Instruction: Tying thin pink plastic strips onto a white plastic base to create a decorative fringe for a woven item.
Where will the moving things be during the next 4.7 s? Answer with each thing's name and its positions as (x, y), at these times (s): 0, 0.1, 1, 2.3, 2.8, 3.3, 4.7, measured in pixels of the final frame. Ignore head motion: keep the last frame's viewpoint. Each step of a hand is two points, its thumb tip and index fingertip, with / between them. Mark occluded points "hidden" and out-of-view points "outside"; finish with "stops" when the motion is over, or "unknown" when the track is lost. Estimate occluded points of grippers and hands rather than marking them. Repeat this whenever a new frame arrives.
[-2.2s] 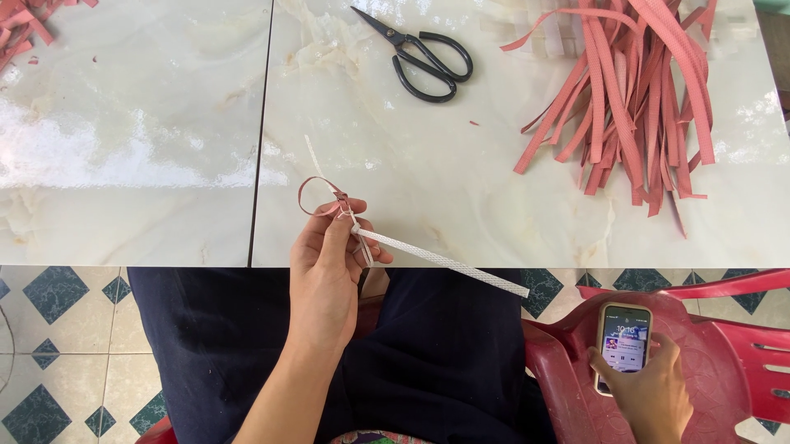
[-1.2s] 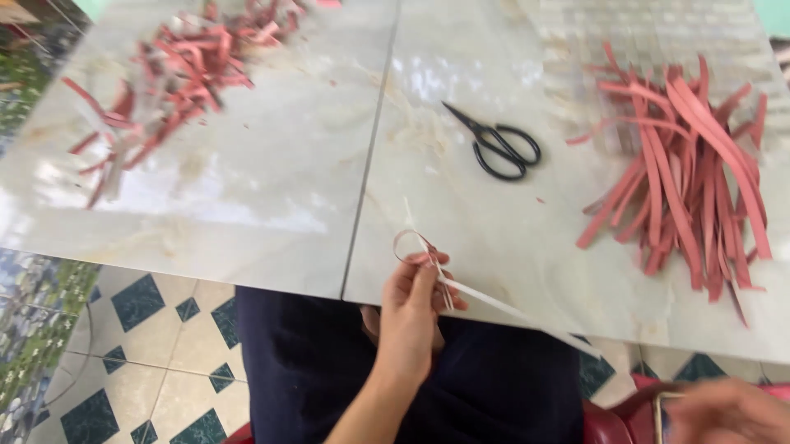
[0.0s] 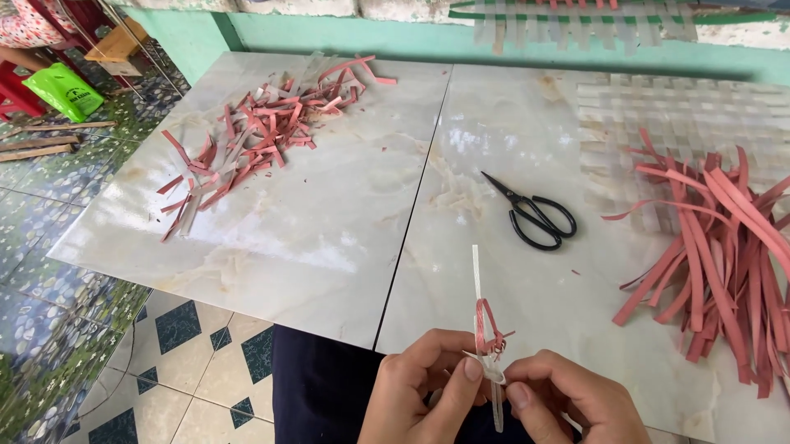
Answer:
white plastic strip piece with pink loop: (490, 360) (489, 363) (481, 363) (506, 356) (501, 371) (561, 351) (517, 367)
left hand: (480, 359)/(491, 349) (482, 360)/(491, 355) (468, 350)/(463, 371) (503, 363)/(500, 352) (484, 347)/(473, 328) (529, 380)/(523, 422) (535, 394)/(509, 372)
right hand: (512, 386)/(501, 394) (508, 389)/(502, 392) (503, 394)/(508, 420) (501, 385)/(485, 363) (505, 389)/(481, 409) (561, 377)/(541, 396) (531, 387)/(518, 409)

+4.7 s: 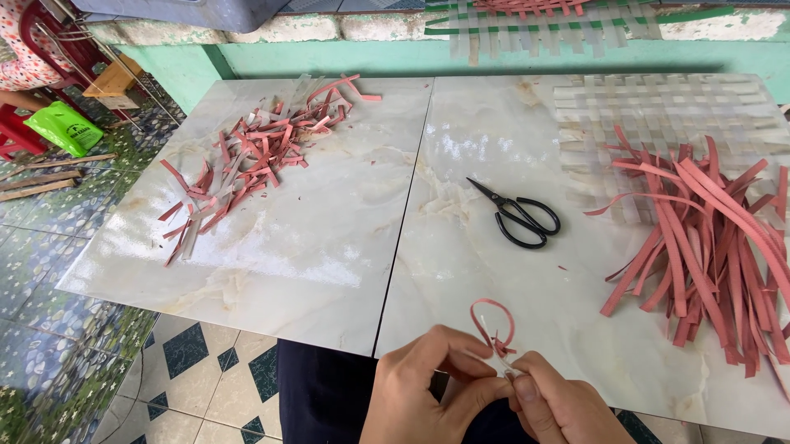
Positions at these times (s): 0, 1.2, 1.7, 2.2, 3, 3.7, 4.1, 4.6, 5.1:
white plastic strip piece with pink loop: (504, 358) (509, 353) (513, 365) (520, 350) (550, 356) (526, 371) (531, 372) (527, 369) (548, 358)
left hand: (515, 379)/(489, 360) (498, 370)/(510, 371) (514, 389)/(515, 409) (470, 365)/(495, 360) (500, 377)/(498, 379) (523, 335)/(530, 313) (512, 311)/(505, 314) (498, 333)/(499, 323) (424, 306)/(438, 322)
right hand: (521, 377)/(512, 401) (526, 373)/(520, 386) (532, 379)/(521, 405) (534, 368)/(537, 406) (539, 375)/(541, 384) (548, 388)/(536, 418) (546, 395)/(532, 415) (544, 389)/(526, 417) (548, 382)/(531, 408)

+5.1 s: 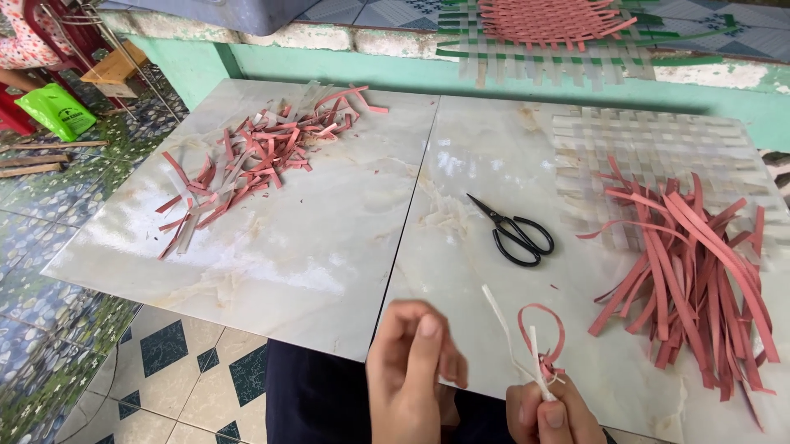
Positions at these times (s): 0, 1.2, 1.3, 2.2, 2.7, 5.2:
white plastic strip piece with pink loop: (543, 375) (578, 422) (573, 420) (523, 398) (526, 403) (543, 418)
left hand: (433, 316)/(444, 332) (552, 402)/(542, 441) (563, 400)/(560, 418) (497, 401)/(525, 398) (483, 411)/(510, 404) (534, 412)/(529, 407)

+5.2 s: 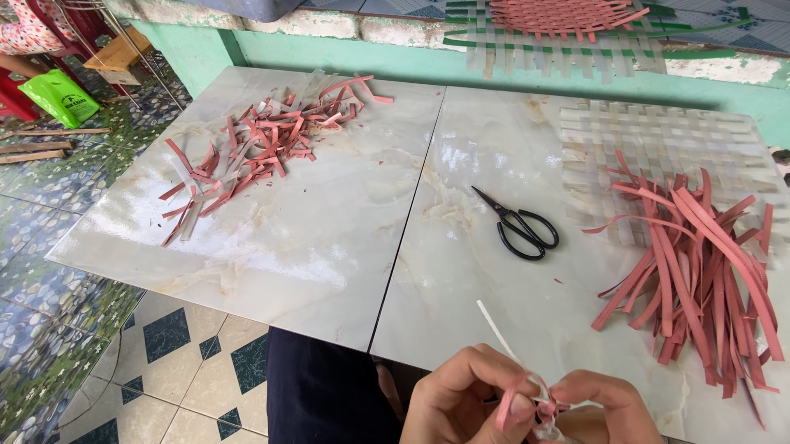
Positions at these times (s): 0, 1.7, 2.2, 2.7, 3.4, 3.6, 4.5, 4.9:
white plastic strip piece with pink loop: (544, 408) (538, 416) (531, 396) (527, 384) (522, 380) (514, 375) (519, 356) (556, 350)
left hand: (537, 400)/(532, 395) (535, 412)/(506, 381) (529, 428)/(537, 368) (499, 378)/(505, 377) (509, 374)/(513, 381) (512, 384)/(520, 350) (509, 334)/(513, 326) (519, 350)/(511, 360)

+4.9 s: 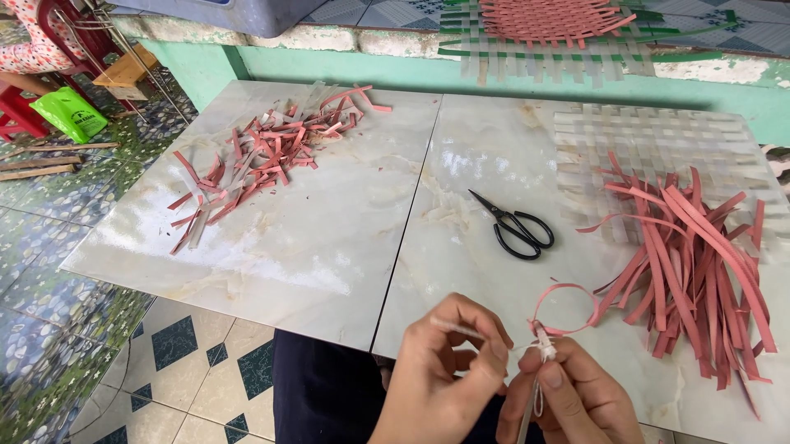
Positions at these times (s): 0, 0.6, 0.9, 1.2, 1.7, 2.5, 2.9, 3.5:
white plastic strip piece with pink loop: (543, 342) (535, 344) (528, 346) (530, 346) (542, 351) (568, 342) (561, 343) (558, 339)
left hand: (506, 340)/(498, 350) (526, 356)/(525, 351) (508, 337)/(514, 342) (488, 328)/(518, 333) (497, 330)/(524, 354) (544, 359)/(555, 358) (546, 366)/(556, 372) (496, 339)/(519, 363)
right hand: (542, 366)/(517, 366) (551, 360)/(516, 368) (538, 380)/(510, 400) (541, 385)/(515, 393) (551, 389)/(518, 385) (578, 367)/(551, 394) (567, 362)/(539, 407) (574, 363)/(547, 395)

